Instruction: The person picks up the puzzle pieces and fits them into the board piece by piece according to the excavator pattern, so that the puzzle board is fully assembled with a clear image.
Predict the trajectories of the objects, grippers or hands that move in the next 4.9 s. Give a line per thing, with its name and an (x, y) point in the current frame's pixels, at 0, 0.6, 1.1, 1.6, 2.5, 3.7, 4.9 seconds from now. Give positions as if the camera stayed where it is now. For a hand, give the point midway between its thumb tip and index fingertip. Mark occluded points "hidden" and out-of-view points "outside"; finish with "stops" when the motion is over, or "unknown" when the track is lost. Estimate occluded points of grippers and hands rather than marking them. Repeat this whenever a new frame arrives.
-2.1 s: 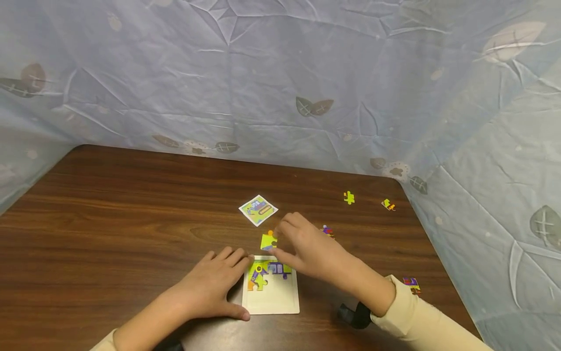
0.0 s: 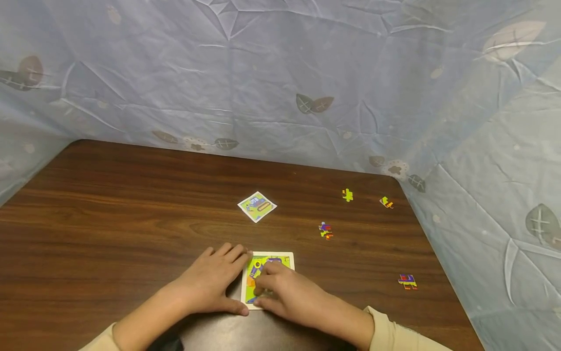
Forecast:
purple, red and green puzzle piece: (325, 230) (325, 230) (326, 231) (326, 231) (328, 232) (333, 228) (289, 271)
right hand: (256, 299) (257, 301) (311, 241) (329, 232) (330, 234) (337, 229) (292, 271)

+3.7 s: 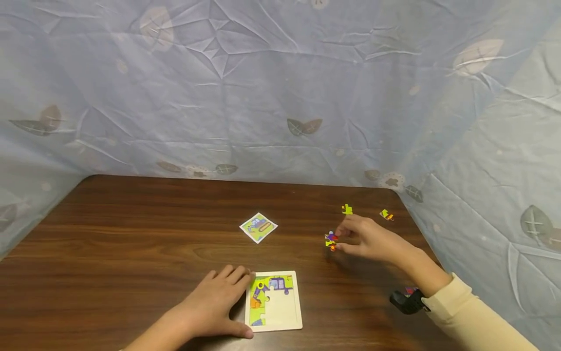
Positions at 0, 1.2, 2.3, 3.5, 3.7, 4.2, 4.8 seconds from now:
purple, red and green puzzle piece: (331, 241) (289, 286) (273, 297) stops
right hand: (336, 242) (294, 287) (275, 296) (271, 301) (271, 301) (270, 300) (272, 296)

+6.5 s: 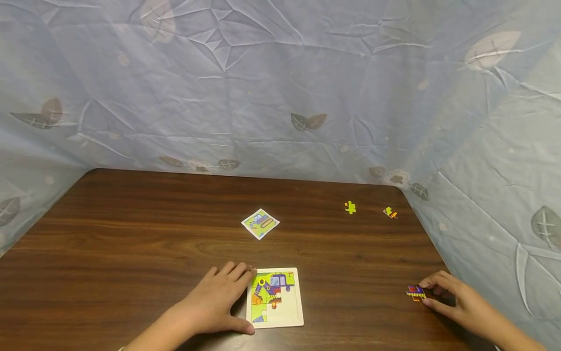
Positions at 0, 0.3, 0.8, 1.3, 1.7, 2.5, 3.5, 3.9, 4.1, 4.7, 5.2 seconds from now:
purple and red puzzle piece with striped band: (416, 293) (415, 293) (419, 288) (429, 276) (417, 280) (364, 286) (299, 295) (290, 295) (288, 294) stops
right hand: (420, 295) (420, 296) (423, 292) (435, 282) (425, 288) (370, 291) (303, 296) (293, 296) (291, 295) (291, 298) (287, 297)

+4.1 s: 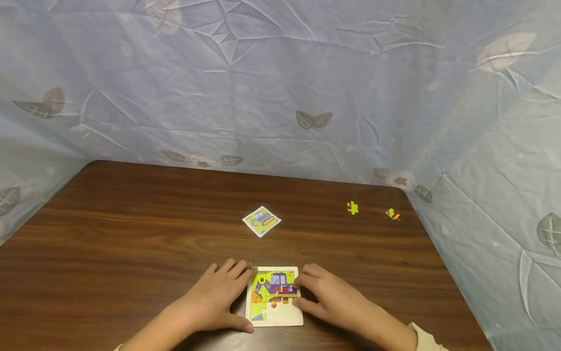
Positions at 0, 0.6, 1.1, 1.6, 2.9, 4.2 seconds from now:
right hand: (292, 295) (291, 298) (287, 296) (288, 297) (353, 207) (355, 214)

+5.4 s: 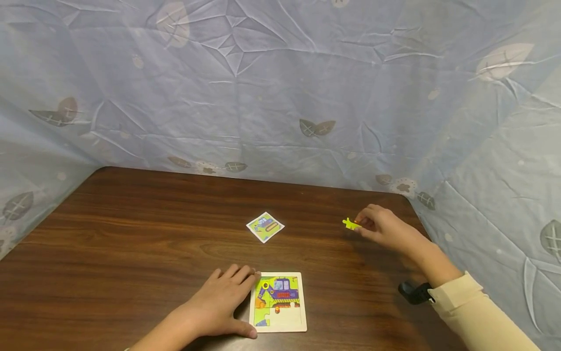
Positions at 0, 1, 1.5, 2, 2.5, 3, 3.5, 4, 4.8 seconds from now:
lime green puzzle piece with orange tip: (352, 224) (303, 282) (283, 311) (278, 316) stops
right hand: (355, 228) (307, 282) (288, 310) (283, 315) (281, 317) (278, 318) (277, 319) (306, 285) (394, 222)

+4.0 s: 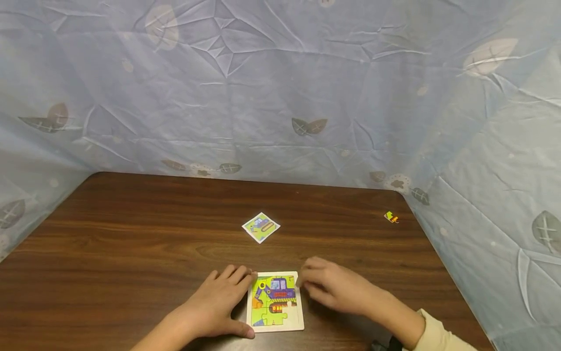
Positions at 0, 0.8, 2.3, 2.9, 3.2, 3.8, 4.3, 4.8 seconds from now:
green puzzle piece with orange track pattern: (391, 217) (389, 218) (392, 227) (392, 228) (392, 228) (391, 222) (390, 217) (365, 232)
right hand: (302, 285) (389, 218) (397, 228) (394, 229) (395, 231) (394, 226) (394, 222) (370, 236)

